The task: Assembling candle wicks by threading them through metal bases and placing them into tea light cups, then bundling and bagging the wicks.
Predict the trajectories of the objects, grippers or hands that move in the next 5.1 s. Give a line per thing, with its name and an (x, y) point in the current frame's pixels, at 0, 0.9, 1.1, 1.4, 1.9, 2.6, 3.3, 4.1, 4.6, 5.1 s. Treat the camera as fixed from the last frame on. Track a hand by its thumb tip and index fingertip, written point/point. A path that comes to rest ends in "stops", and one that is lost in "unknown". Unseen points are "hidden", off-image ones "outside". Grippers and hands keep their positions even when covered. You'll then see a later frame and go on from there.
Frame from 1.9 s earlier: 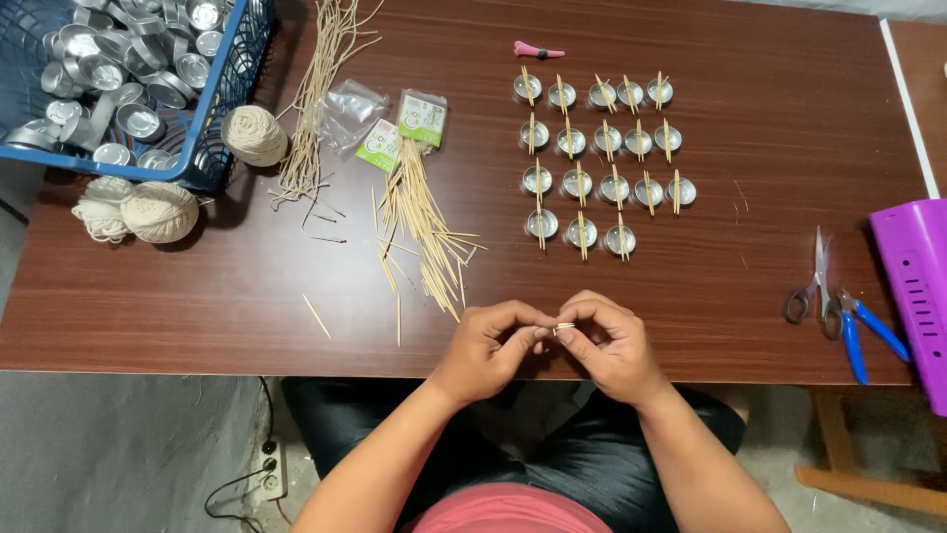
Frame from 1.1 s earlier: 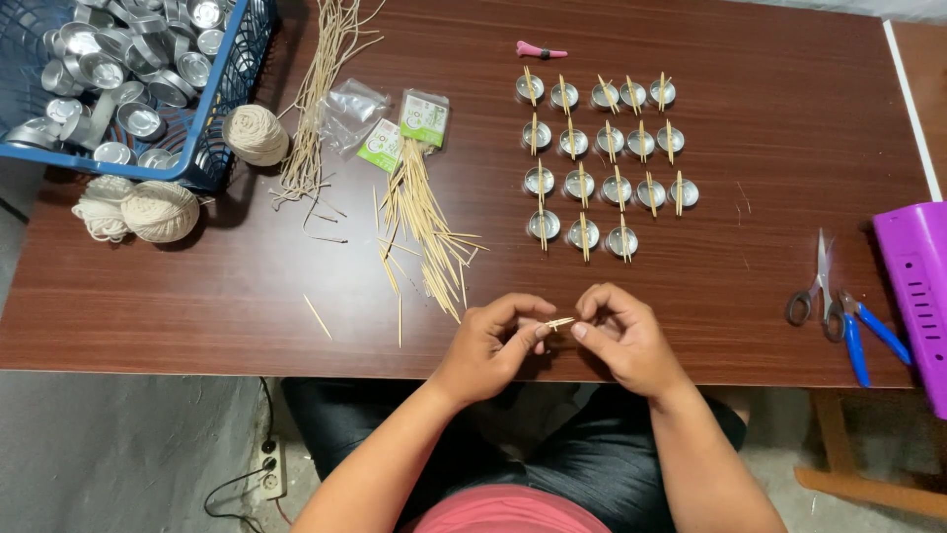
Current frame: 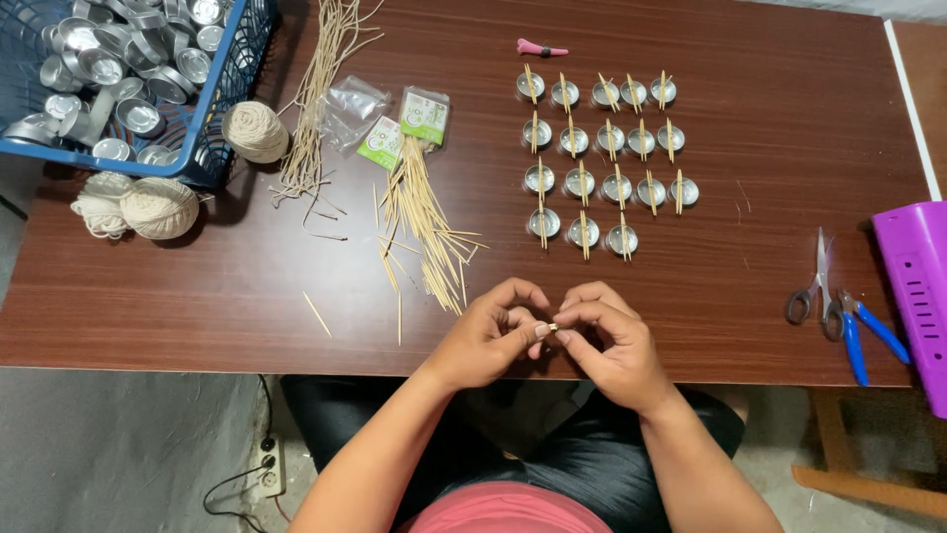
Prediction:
left hand: (544, 327)/(549, 302) (542, 325)/(544, 305) (542, 323)/(545, 307) (540, 323)/(542, 306) (542, 323)/(544, 305) (546, 333)/(548, 335) stops
right hand: (559, 333)/(554, 321) (554, 324)/(554, 327) (555, 324)/(557, 331) (569, 328)/(571, 321) (553, 328)/(556, 319) (558, 327)/(552, 326) (550, 345)/(553, 336) (554, 354)/(557, 334) (559, 339)/(557, 336) (559, 335)/(557, 334)

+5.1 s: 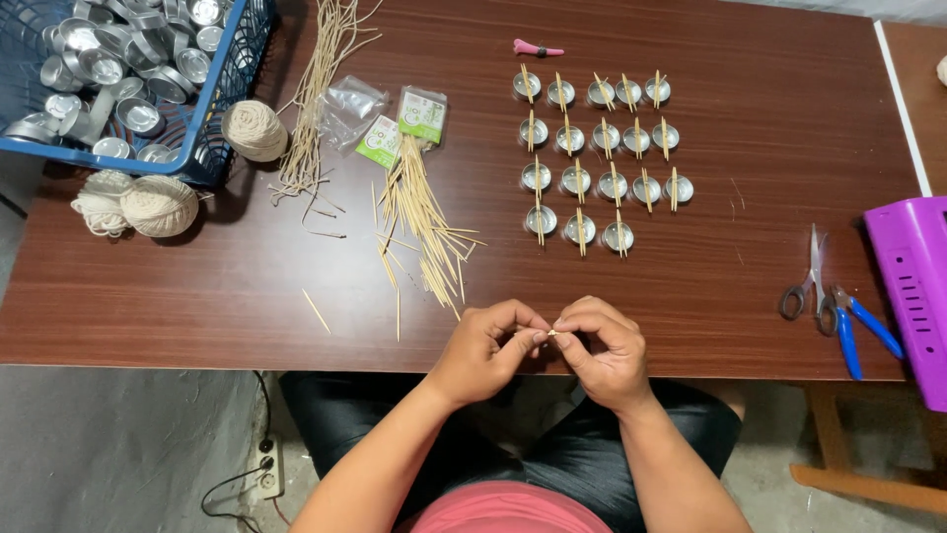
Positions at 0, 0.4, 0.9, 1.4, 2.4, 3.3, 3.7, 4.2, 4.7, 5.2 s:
toothpick pair with wick: (550, 333) (550, 310) (545, 308) (544, 313) (562, 303) (584, 286) (625, 291) (625, 291) (667, 252) (666, 241)
aluminium tea light cup: hidden hidden hidden hidden hidden (329, 126) (593, 283) (617, 290) (658, 256) (662, 238)
left hand: (545, 332)/(549, 332) (541, 320)/(543, 312) (537, 320)/(528, 318) (539, 332)/(526, 320) (131, 122)/(104, 107) (333, 126)/(334, 106) (588, 280)/(576, 274) (610, 295)/(600, 286) (593, 313)/(589, 287) (511, 320)/(508, 299)
right hand: (557, 331)/(555, 330) (556, 325)/(555, 295) (546, 315)/(538, 323) (543, 321)/(535, 326) (563, 311)/(555, 307) (578, 305)/(576, 288) (619, 310)/(625, 299) (622, 308)/(626, 286) (671, 268)/(671, 258) (673, 253)/(683, 235)

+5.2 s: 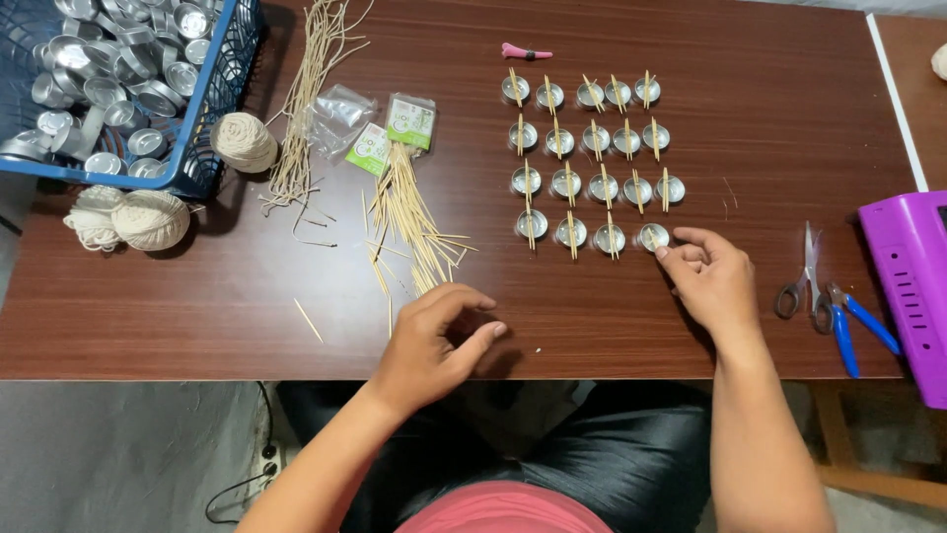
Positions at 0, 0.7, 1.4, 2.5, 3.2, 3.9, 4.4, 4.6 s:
single wooden toothpick: (308, 320) (308, 320) (308, 320) (308, 320) (306, 344) (303, 369) (310, 360) (318, 347)
left hand: (499, 325)/(495, 304) (416, 313)/(414, 313) (421, 321)/(417, 321) (423, 323)/(419, 323) (390, 309)/(379, 288) (394, 319)/(387, 320) (309, 297)/(302, 292) (321, 359)/(310, 347)
right hand: (664, 253)/(675, 235) (677, 267)/(681, 259) (661, 258)/(667, 258) (637, 251)/(661, 232) (686, 280)/(699, 263) (677, 282)/(688, 266) (675, 283)/(684, 268) (671, 282)/(679, 269)

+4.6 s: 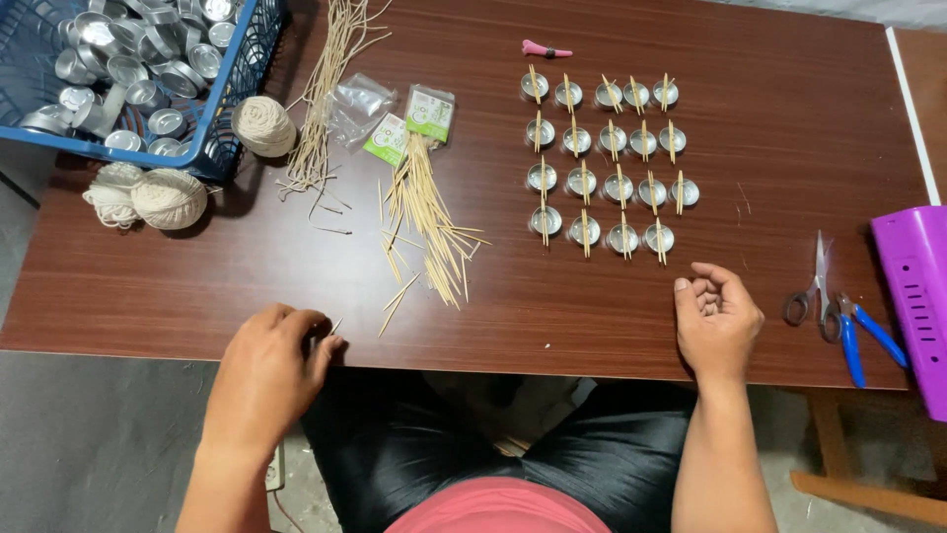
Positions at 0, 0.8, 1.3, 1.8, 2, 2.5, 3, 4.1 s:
single wooden toothpick: (333, 329) (365, 269) (383, 234) stops
pair of wooden toothpicks: (398, 301) (398, 301) (406, 290) (407, 287) (407, 278) (407, 265) (406, 269) (470, 299)
left hand: (335, 341)/(323, 329) (384, 236)/(382, 233) (390, 301)/(386, 304) (384, 299)/(382, 297) (394, 287)/(397, 288) (407, 277)/(410, 262) (404, 275)/(410, 267) (467, 312)/(473, 302)
right hand: (684, 281)/(693, 269) (680, 281)/(692, 268) (679, 282)/(689, 269) (691, 279)/(697, 273) (600, 301)/(598, 297) (481, 234)/(484, 248) (477, 259)/(482, 253) (522, 285)/(504, 271)

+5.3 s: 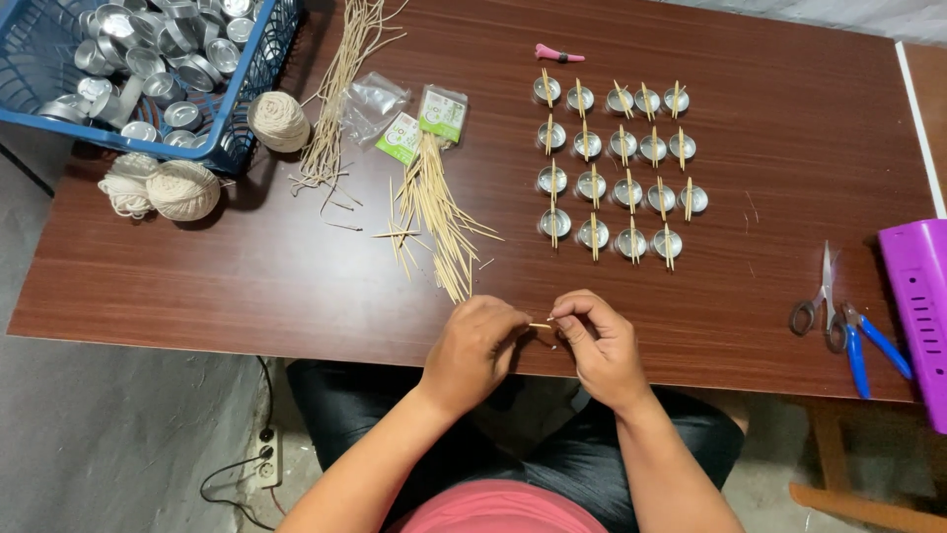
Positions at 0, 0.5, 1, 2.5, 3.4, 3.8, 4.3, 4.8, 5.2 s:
left hand: (518, 328)/(531, 323) (525, 338)/(532, 338) (527, 343)/(533, 347) (524, 344)/(526, 359) (534, 342)/(539, 330) (538, 341)/(549, 344) (529, 330)/(532, 342) (528, 332)/(529, 347) (520, 328)/(529, 333)
right hand: (561, 312)/(553, 316) (558, 313)/(550, 321) (552, 315)/(547, 323) (535, 339)/(528, 338) (545, 323)/(540, 325) (546, 323)/(542, 326) (746, 253)/(741, 244) (722, 321)/(725, 302) (626, 395)/(643, 361)

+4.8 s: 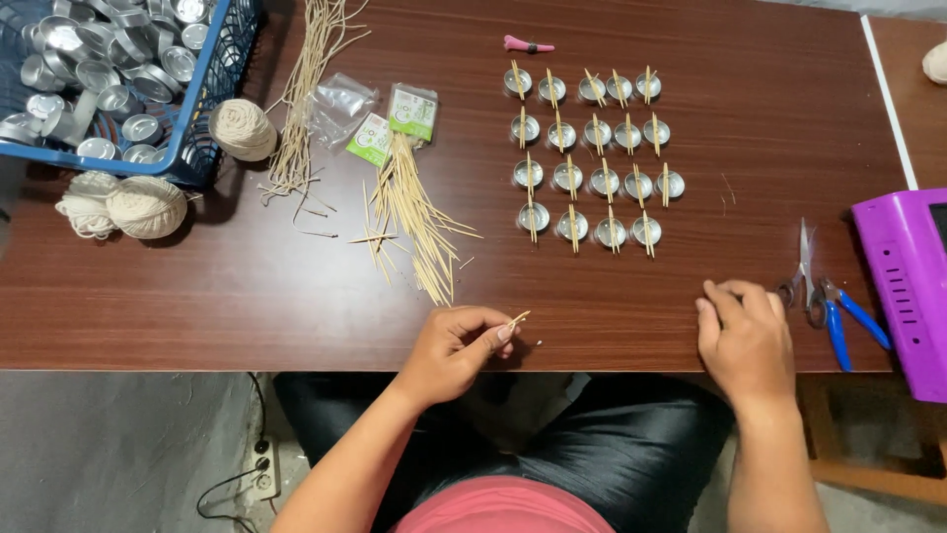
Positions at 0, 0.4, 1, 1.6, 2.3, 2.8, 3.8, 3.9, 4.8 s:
pair of wooden toothpicks: (515, 321) (510, 311) (515, 314) (526, 338) (525, 318) (525, 317) (527, 331) (523, 322) (515, 315)
left hand: (511, 328)/(514, 343) (504, 324)/(513, 328) (509, 329)/(516, 335) (518, 343)/(523, 349) (507, 325)/(522, 318) (509, 325)/(522, 319) (507, 337)/(520, 337) (501, 331)/(514, 324) (499, 320)/(508, 309)
right hand: (705, 304)/(707, 285) (614, 383)/(628, 349) (605, 362)/(604, 366) (533, 329)/(523, 334) (525, 328)/(519, 307) (532, 337)/(522, 324) (524, 324)/(523, 296) (526, 321)/(534, 296) (518, 318)/(542, 300)

